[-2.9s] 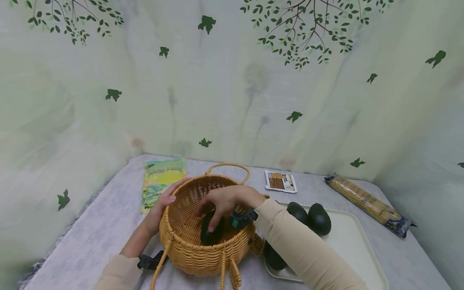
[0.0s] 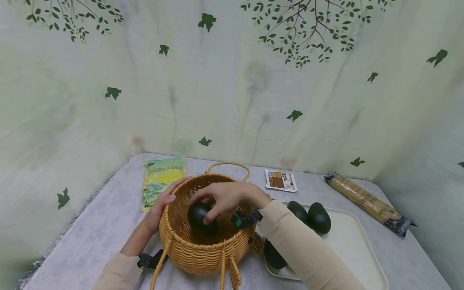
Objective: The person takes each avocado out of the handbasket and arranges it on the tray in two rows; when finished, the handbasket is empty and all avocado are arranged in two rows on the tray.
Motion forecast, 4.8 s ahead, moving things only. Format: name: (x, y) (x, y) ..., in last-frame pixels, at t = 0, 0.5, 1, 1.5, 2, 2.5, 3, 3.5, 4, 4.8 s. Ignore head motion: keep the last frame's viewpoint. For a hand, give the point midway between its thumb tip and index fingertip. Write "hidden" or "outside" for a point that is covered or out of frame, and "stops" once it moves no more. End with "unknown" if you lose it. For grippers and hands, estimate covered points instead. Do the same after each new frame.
dark green avocado: (202, 218) (205, 214) (211, 210) (220, 207) (238, 206) (255, 210) (280, 217) (306, 230) (323, 245) (328, 246)
right hand: (189, 213) (191, 208) (199, 201) (209, 197) (228, 197) (247, 199) (273, 207) (299, 218) (317, 230) (321, 230)

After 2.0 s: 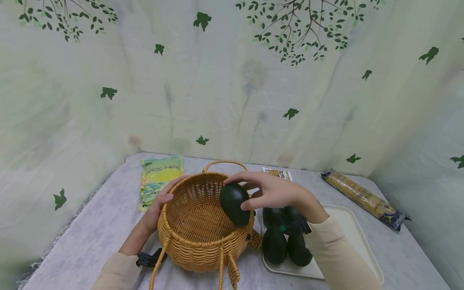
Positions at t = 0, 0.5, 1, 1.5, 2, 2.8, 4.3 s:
dark green avocado: (235, 204) (252, 208) (277, 215) (303, 227) (320, 240) (324, 242) (325, 249)
right hand: (225, 195) (244, 197) (269, 204) (295, 215) (313, 226) (318, 227) (317, 238)

